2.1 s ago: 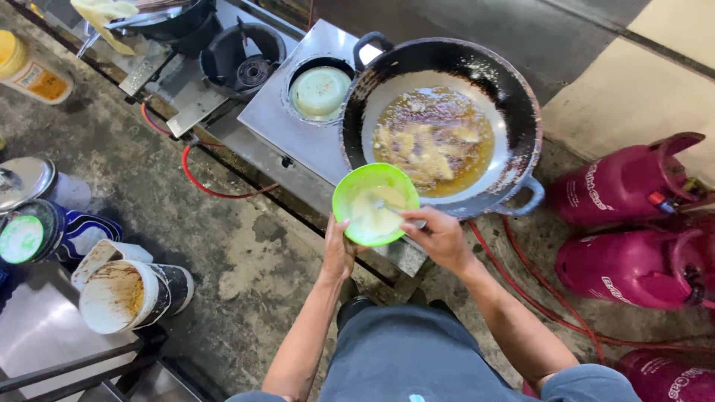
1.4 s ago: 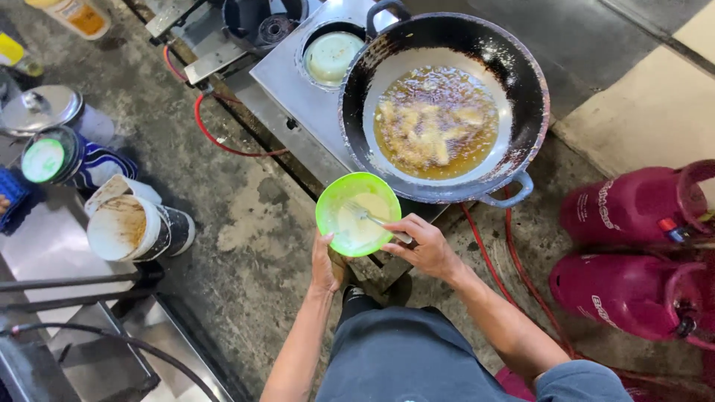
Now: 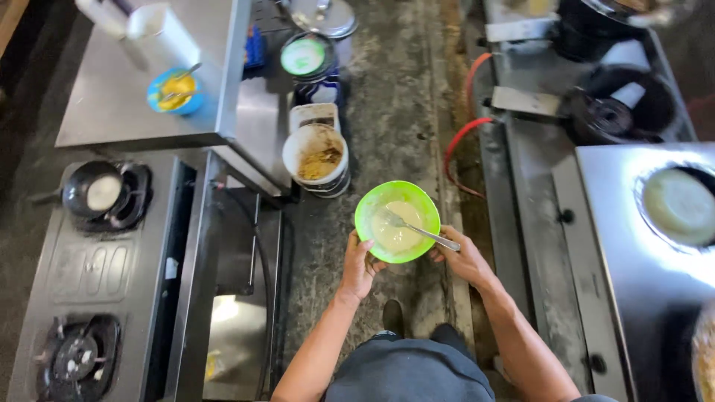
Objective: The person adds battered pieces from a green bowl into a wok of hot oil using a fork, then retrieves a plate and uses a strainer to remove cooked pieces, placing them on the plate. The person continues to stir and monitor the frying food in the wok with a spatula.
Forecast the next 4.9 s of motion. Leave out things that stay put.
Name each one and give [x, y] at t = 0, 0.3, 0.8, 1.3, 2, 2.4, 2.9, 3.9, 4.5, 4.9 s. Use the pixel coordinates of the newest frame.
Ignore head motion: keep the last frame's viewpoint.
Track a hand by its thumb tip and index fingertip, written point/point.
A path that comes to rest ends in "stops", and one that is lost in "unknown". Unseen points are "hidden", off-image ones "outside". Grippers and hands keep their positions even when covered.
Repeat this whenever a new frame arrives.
green batter bowl: [397, 222] [371, 160] [355, 77] [332, 10] outside outside outside hidden hidden hidden
metal fork: [419, 230] [393, 166] [374, 81] [348, 13] outside outside outside hidden hidden hidden
left hand: [370, 240]/[369, 229] [352, 189]/[351, 183] [339, 113]/[339, 111] [317, 50]/[322, 53] [272, 24]/[273, 30] [251, 17]/[251, 24] outside outside outside outside
right hand: [436, 242]/[428, 232] [424, 162]/[410, 166] [396, 88]/[384, 94] [362, 26]/[356, 34] outside/[287, 5] [259, 5]/[260, 11] outside outside/[418, 6] outside outside

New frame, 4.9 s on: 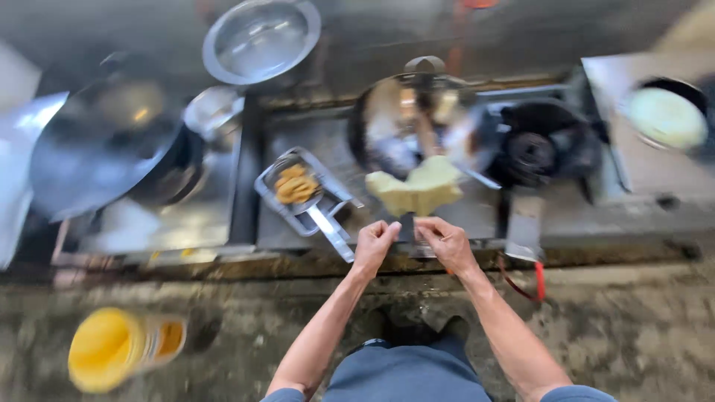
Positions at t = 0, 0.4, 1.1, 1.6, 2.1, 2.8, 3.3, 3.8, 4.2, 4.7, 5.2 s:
left hand: [398, 227]/[392, 239] [508, 229]/[495, 240] [701, 274]/[699, 271] outside outside outside outside outside outside outside outside
right hand: [419, 224]/[424, 220] [557, 248]/[565, 240] outside outside outside outside outside outside outside outside outside

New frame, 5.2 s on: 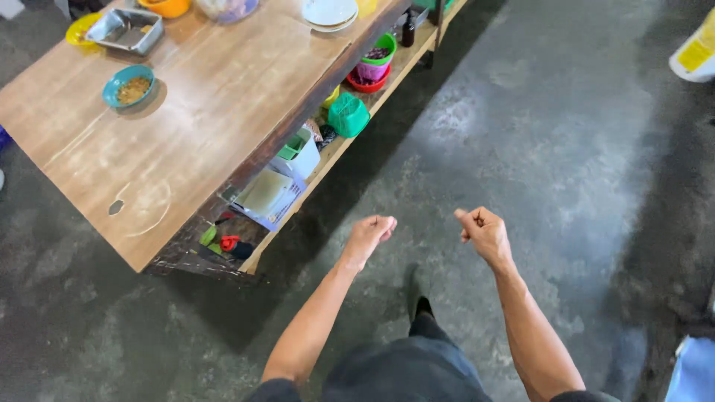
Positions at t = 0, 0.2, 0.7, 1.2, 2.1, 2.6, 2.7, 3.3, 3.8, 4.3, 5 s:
white floral plate: [330, 8] [330, 8] [330, 8] [330, 8] [354, 3] outside outside [296, 81] [321, 242] outside outside
left hand: [391, 220]/[393, 229] [395, 183]/[393, 191] [372, 123]/[374, 129] [343, 73]/[339, 77] [335, 62]/[324, 59] [325, 30]/[306, 29] [324, 43]/[306, 42] [311, 144]/[300, 152] [361, 272]/[346, 278] outside outside
right hand: [459, 214]/[462, 222] [458, 171]/[459, 179] [425, 88]/[428, 97] [378, 45]/[382, 45] [367, 39]/[370, 25] outside [352, 1]/[346, 2] [268, 87]/[273, 104] [268, 262]/[286, 268] outside outside

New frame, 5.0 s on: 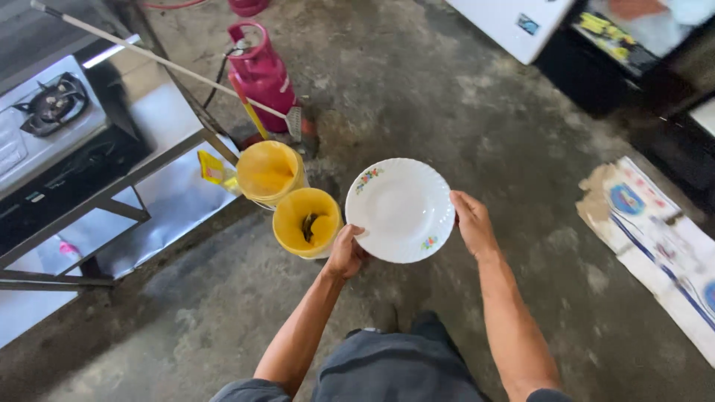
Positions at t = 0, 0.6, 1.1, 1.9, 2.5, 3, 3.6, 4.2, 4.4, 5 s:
white floral plate: [400, 210] [342, 170] [287, 93] [203, 8] [119, 1] [50, 72] outside outside outside outside
left hand: [360, 228]/[374, 221] [312, 197]/[323, 192] [263, 119]/[273, 111] [194, 39]/[200, 38] [124, 29]/[129, 28] [64, 91]/[67, 91] outside outside outside outside
right hand: [453, 194]/[442, 195] [386, 143]/[377, 146] [323, 67]/[318, 74] outside outside [35, 28]/[38, 38] outside outside outside outside

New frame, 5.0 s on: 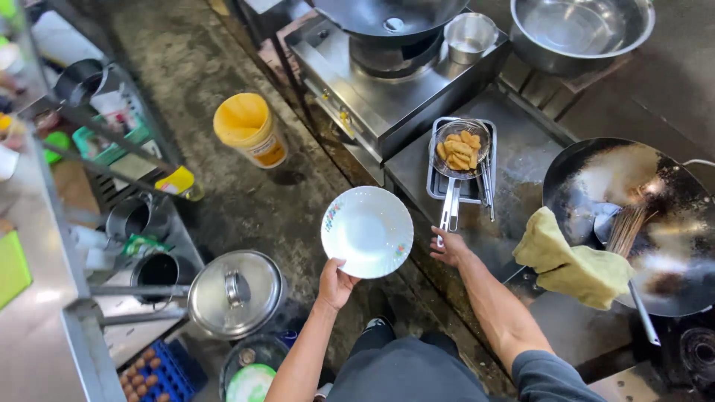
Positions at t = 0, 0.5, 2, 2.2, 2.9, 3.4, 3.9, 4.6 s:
white floral plate: [366, 231] [364, 189] [396, 151] [389, 150] [346, 153] [286, 171] [210, 233] outside
large wire spider strainer: [460, 148] [456, 150] [433, 129] [420, 127] [376, 122] [315, 102] [199, 124] [13, 343]
pile of golden fried pieces: [459, 151] [453, 151] [414, 139] [400, 143] [352, 162] [294, 178] [219, 236] outside
left hand: [342, 258]/[352, 249] [345, 221]/[353, 217] [380, 181]/[388, 176] [375, 180]/[383, 175] [337, 184]/[348, 179] [291, 203]/[300, 194] [236, 261]/[241, 247] outside
right hand: [432, 228]/[435, 233] [452, 212]/[452, 216] [470, 238]/[467, 232] [466, 236]/[462, 232] [441, 213]/[442, 205] [394, 187]/[392, 180] [300, 189]/[295, 196] [181, 306]/[185, 314]

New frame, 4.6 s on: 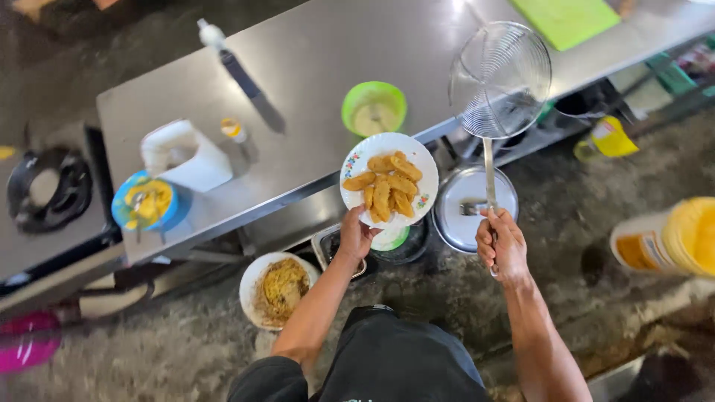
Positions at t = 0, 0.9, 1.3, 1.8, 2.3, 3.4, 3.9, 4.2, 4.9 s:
white floral plate: [389, 180] [191, 214] [177, 205] [143, 200] hidden hidden hidden hidden hidden
large wire spider strainer: [499, 80] [161, 137] [121, 161] [40, 319] outside outside outside outside outside
pile of golden fried pieces: [384, 185] [189, 218] [177, 208] [145, 202] hidden hidden hidden hidden hidden
left hand: [361, 207]/[370, 198] [219, 236]/[220, 233] [215, 232]/[219, 228] [182, 296]/[186, 284] outside outside outside outside outside
right hand: [495, 213]/[484, 215] [281, 205]/[279, 213] [256, 217]/[257, 224] [204, 267]/[210, 274] [164, 374]/[175, 376] outside outside outside outside

